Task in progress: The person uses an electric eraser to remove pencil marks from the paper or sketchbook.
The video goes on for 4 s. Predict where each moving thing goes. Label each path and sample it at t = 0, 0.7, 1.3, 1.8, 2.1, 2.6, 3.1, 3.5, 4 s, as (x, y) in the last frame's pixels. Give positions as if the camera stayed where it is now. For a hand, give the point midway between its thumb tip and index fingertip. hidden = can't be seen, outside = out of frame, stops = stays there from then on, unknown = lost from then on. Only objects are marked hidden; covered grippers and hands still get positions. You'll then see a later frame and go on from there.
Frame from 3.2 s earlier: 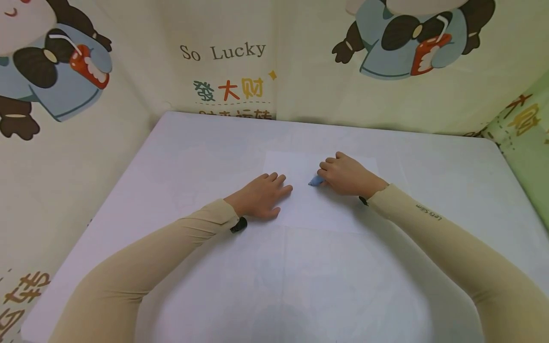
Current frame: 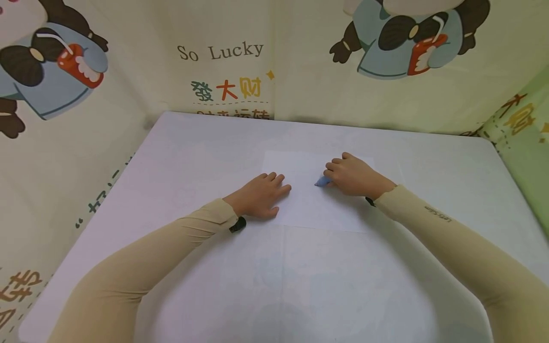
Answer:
blue electric eraser: (323, 181) (321, 181) (317, 181) (323, 181) (335, 183) (337, 183) (317, 179) (366, 175) (409, 185)
right hand: (332, 181) (331, 182) (325, 181) (332, 182) (346, 183) (349, 184) (327, 181) (376, 181) (418, 195)

